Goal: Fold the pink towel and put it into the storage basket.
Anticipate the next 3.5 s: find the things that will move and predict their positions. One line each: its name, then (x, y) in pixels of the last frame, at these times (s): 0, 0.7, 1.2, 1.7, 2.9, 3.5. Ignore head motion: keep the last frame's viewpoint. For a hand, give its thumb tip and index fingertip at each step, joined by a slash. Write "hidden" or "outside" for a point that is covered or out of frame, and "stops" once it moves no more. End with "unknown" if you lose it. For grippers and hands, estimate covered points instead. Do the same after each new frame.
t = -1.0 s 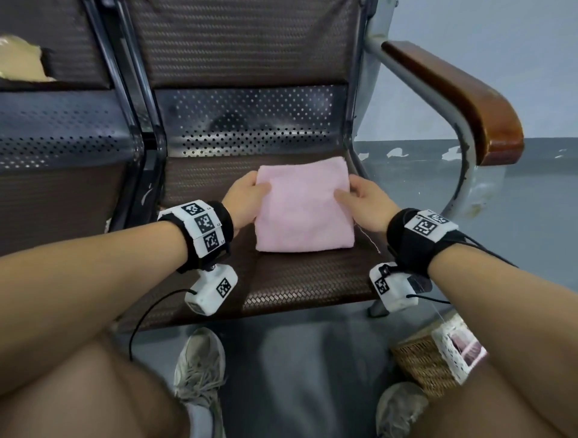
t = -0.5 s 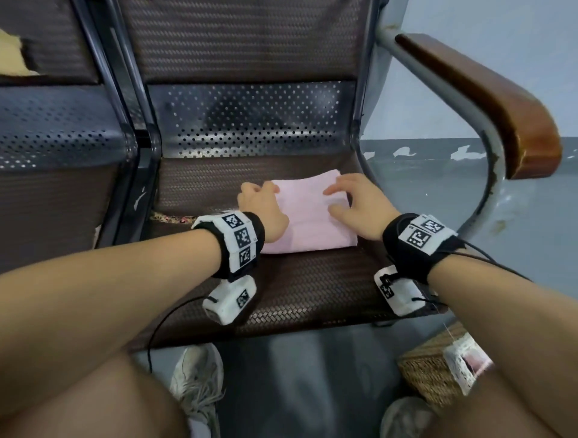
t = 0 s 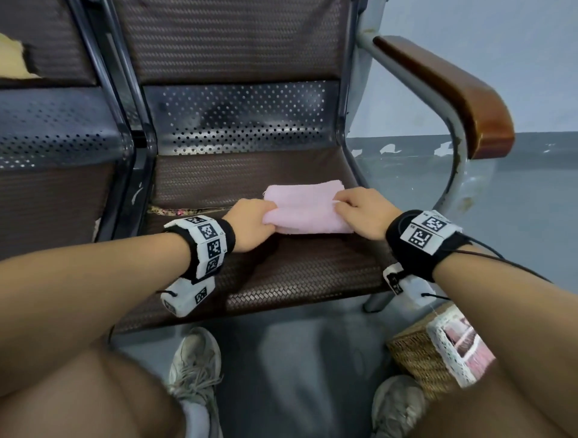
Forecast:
pink towel: (306, 208) (305, 228) (344, 225) outside outside outside
wicker basket with hinged lid: (438, 349) (438, 349) (438, 349) (438, 349) (441, 400) (479, 402)
left hand: (271, 224)/(269, 226) (275, 213)/(261, 226) (341, 222)/(335, 189) outside/(552, 237) (528, 270)/(494, 273) (573, 232)/(543, 258)
right hand: (336, 203)/(344, 219) (340, 216)/(351, 230) (361, 237)/(374, 184) outside outside outside

